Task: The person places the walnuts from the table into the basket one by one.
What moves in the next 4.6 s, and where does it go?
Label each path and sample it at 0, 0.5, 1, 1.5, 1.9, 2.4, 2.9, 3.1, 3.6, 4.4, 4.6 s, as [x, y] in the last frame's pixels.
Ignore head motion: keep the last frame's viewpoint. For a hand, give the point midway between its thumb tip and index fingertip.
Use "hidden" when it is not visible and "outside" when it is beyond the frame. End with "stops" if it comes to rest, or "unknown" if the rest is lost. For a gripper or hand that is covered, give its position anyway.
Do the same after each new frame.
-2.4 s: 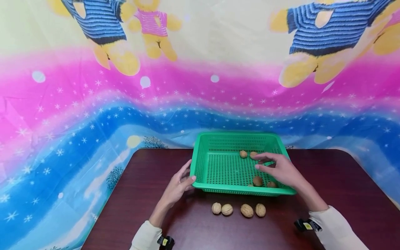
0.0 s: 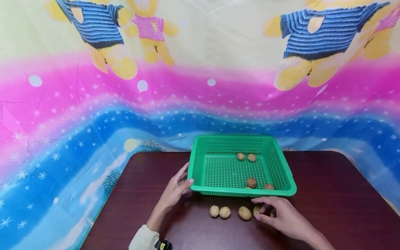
tan walnut: [258, 212] [258, 212] [258, 215] [258, 216] [255, 215] [253, 201] [247, 180] [244, 173] [239, 170] [238, 171] [239, 181]
right hand: [255, 210] [260, 214] [259, 217] [259, 218] [259, 216] [256, 203] [249, 181] [247, 174] [242, 171] stops

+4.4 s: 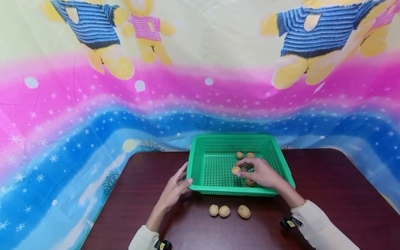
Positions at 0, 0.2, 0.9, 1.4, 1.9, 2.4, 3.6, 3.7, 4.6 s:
tan walnut: [236, 170] [237, 179] stops
right hand: [238, 172] [239, 171] [251, 183] [250, 201] [247, 212] [246, 210] [245, 217] [245, 217] [246, 214]

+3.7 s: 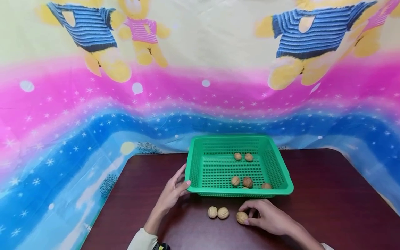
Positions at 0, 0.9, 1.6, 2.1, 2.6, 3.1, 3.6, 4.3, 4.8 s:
large oval tan walnut: [242, 217] [241, 214] [254, 192] [256, 176] [259, 167] [260, 174] [252, 186] stops
right hand: [243, 219] [244, 215] [258, 192] [259, 176] [261, 167] [265, 166] [267, 168] [260, 181] [241, 205]

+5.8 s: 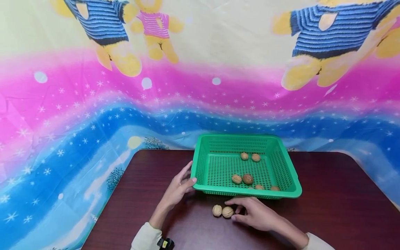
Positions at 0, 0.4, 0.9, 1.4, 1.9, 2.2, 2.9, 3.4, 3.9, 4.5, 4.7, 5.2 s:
pale ridged walnut: [227, 212] [227, 215] [227, 216] [226, 215] [226, 207] [224, 195] [223, 177] [221, 173] [220, 175] [221, 177] [221, 178] [222, 181]
right hand: [230, 212] [229, 217] [228, 218] [228, 217] [229, 208] [226, 197] [225, 179] [222, 176] [221, 177] [222, 179] [222, 180] [224, 177]

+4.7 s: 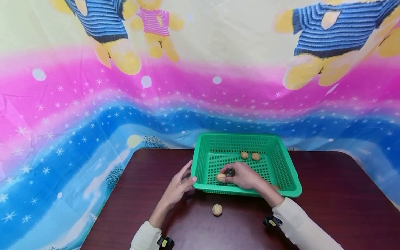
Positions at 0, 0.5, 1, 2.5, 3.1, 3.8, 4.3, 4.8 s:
small pale walnut: [217, 210] [217, 210] [217, 210] [217, 210] [217, 216] [231, 210] [258, 182] [265, 174]
right hand: [222, 180] [224, 177] [225, 171] [217, 214] [217, 221] [231, 213] [260, 182] [265, 175]

